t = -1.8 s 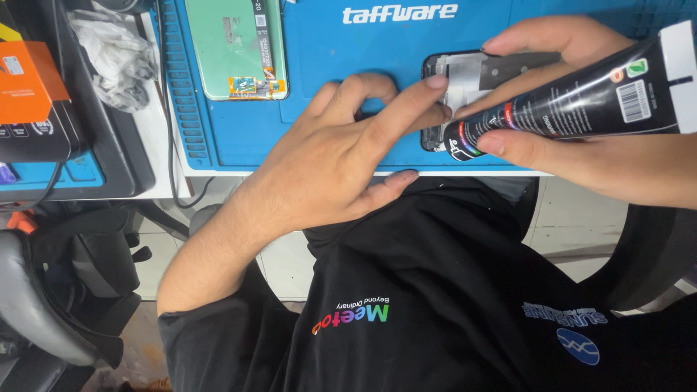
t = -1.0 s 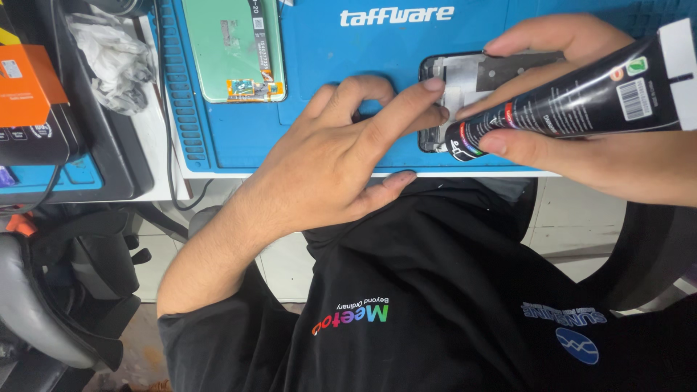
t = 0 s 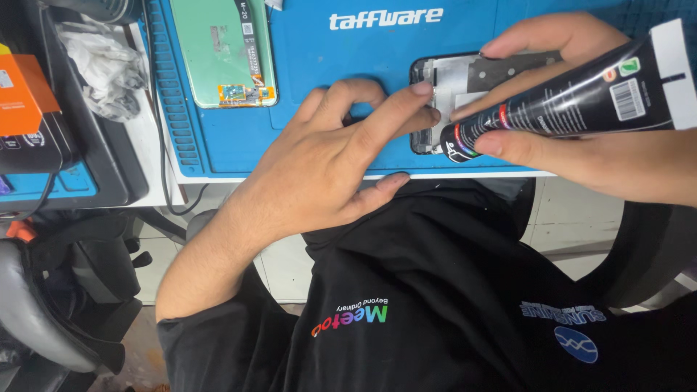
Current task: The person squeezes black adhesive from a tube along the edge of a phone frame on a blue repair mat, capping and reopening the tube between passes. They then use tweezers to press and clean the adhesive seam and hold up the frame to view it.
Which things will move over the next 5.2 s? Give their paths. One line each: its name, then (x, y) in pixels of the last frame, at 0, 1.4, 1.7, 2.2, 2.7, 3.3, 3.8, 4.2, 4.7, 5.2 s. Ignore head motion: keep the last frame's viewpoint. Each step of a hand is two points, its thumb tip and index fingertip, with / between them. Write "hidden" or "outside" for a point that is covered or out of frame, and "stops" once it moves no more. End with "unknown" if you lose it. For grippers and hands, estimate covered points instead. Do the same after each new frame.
black adhesive tube: (572, 105) (605, 109) (612, 106) (600, 108) (625, 105) (653, 101) (674, 102) (679, 106) (684, 107) outside
left hand: (402, 179)/(425, 84) (405, 178)/(427, 86) (405, 179)/(429, 84) (406, 178)/(427, 84) (405, 180)/(430, 83) (413, 179)/(439, 81) (415, 179)/(443, 79) (419, 176)/(442, 78) (420, 174)/(444, 76) (423, 174)/(449, 76)
right hand: (490, 142)/(489, 59) (520, 145)/(525, 60) (525, 137)/(537, 53) (514, 148)/(514, 84) (539, 138)/(540, 81) (565, 134)/(575, 66) (583, 143)/(572, 110) (593, 134)/(608, 56) (593, 144)/(585, 97) (605, 141)/(595, 98)

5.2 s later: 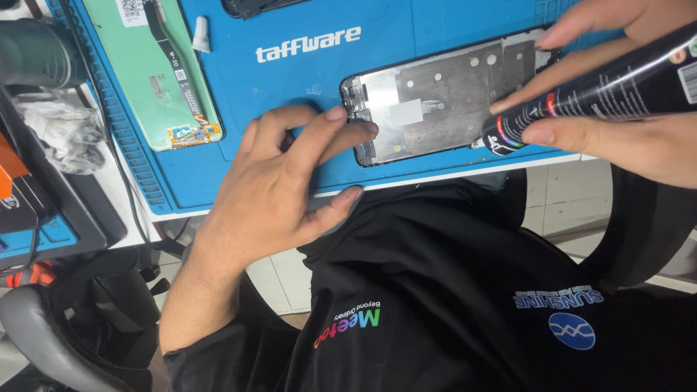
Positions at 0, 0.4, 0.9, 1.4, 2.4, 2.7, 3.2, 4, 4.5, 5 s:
black adhesive tube: (606, 93) (612, 92) (615, 90) (637, 85) (660, 86) (658, 86) (672, 87) (696, 80) outside outside
left hand: (355, 190)/(339, 104) (364, 188)/(354, 127) (356, 187)/(358, 114) (361, 187)/(362, 111) (365, 185)/(369, 107) (367, 184)/(372, 107) (367, 183)/(372, 104) (365, 186)/(372, 104) (367, 184)/(372, 102) (366, 179)/(376, 111)
right hand: (527, 136)/(512, 95) (535, 130)/(533, 67) (537, 125)/(534, 60) (552, 130)/(540, 98) (572, 131)/(559, 98) (573, 127)/(559, 97) (583, 134)/(572, 98) (603, 122)/(591, 90) (607, 130)/(597, 94) (628, 112)/(608, 90)

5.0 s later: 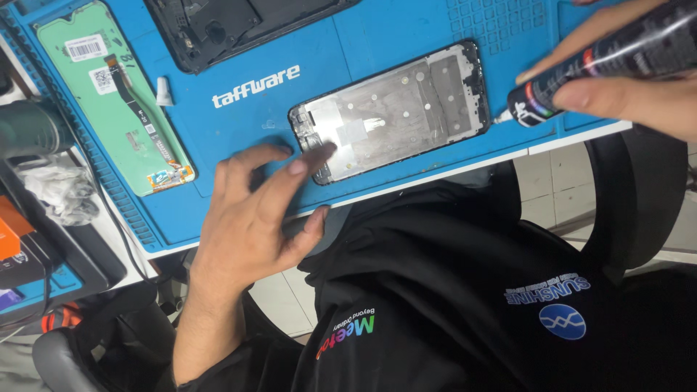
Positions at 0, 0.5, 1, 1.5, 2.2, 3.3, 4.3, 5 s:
black adhesive tube: (623, 57) (596, 187) (477, 291) (144, 279) (144, 282) (161, 276) (175, 269) (178, 273)
left hand: (320, 201)/(298, 148) (304, 243)/(258, 188) (335, 301)/(330, 251) (76, 295)/(64, 236) (78, 288)/(69, 229) (93, 283)/(81, 227) (109, 279)/(93, 225) (114, 277)/(99, 228)
right hand: (553, 110)/(534, 90) (537, 228)/(545, 167) (421, 276)/(452, 246) (380, 231)/(352, 179) (381, 223)/(360, 179) (429, 203)/(420, 162) (481, 184)/(475, 146) (500, 171)/(507, 131)

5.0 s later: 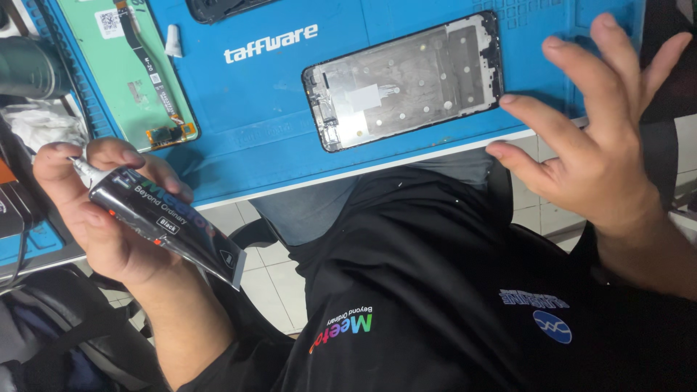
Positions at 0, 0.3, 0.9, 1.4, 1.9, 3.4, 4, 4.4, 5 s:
black adhesive tube: (163, 221) (174, 214) (173, 213) (173, 215) (183, 213) (387, 119) (519, 55) (464, 106) (469, 119)
phone frame: (403, 82) (403, 82) (403, 82) (403, 82) (403, 82) (362, 74) stops
left hand: (94, 212)/(82, 163) (108, 203)/(97, 163) (105, 205)/(97, 159) (106, 204)/(96, 155) (120, 199)/(111, 154) (344, 17)/(386, 13) (313, 184)/(244, 91) (338, 206)/(316, 112) (337, 204)/(316, 112)
right hand: (499, 152)/(509, 110) (495, 154)/(509, 109) (402, 197)/(382, 138) (436, 183)/(426, 130) (478, 170)/(480, 121) (473, 151)/(535, 80) (480, 99)/(441, 68) (409, 159)/(384, 113) (409, 176)/(386, 150)

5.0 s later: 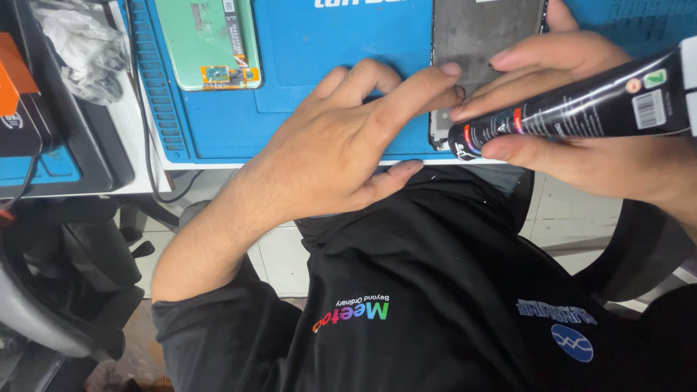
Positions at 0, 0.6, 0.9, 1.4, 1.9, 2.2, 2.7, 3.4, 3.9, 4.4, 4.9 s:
black adhesive tube: (577, 110) (576, 107) (575, 108) (577, 102) (580, 92) (578, 96) (590, 95) (637, 68) (640, 198) (476, 240) (187, 155)
left hand: (415, 170)/(453, 69) (411, 169)/(450, 70) (410, 169)/(449, 70) (410, 168)/(451, 68) (411, 169)/(449, 66) (409, 168)/(448, 66) (404, 167)/(439, 72) (432, 167)/(495, 62) (425, 221)/(453, 161) (431, 197)/(427, 106) (98, 118)/(105, 48)
right hand: (490, 157)/(475, 125) (491, 153)/(475, 122) (490, 153)/(474, 119) (492, 150)/(477, 121) (494, 143)/(481, 113) (493, 147)/(482, 113) (503, 144)/(491, 112) (580, 105)/(547, 86) (609, 233)/(589, 147) (472, 225)/(508, 241) (462, 197)/(451, 134)

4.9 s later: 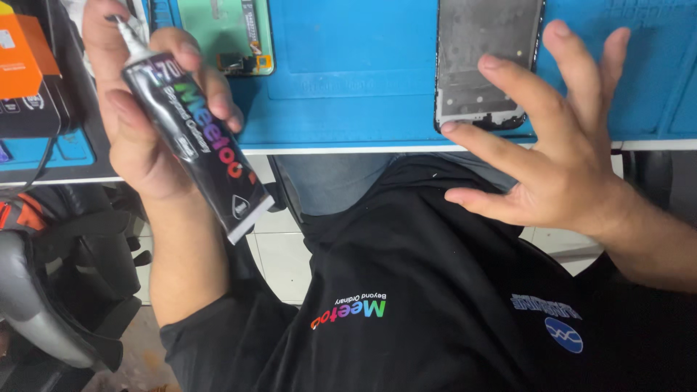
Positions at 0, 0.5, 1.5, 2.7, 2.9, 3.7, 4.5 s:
black adhesive tube: (196, 147) (191, 143) (190, 141) (254, 182) (255, 188) (278, 235) (321, 196)
left hand: (113, 107)/(121, 42) (109, 104)/(120, 41) (109, 102)/(117, 37) (215, 161)/(204, 53) (251, 175)/(210, 61) (335, 227)/(234, 174) (345, 200)/(296, 100)
right hand: (462, 194)/(453, 131) (449, 193)/(450, 133) (477, 177)/(486, 122) unknown

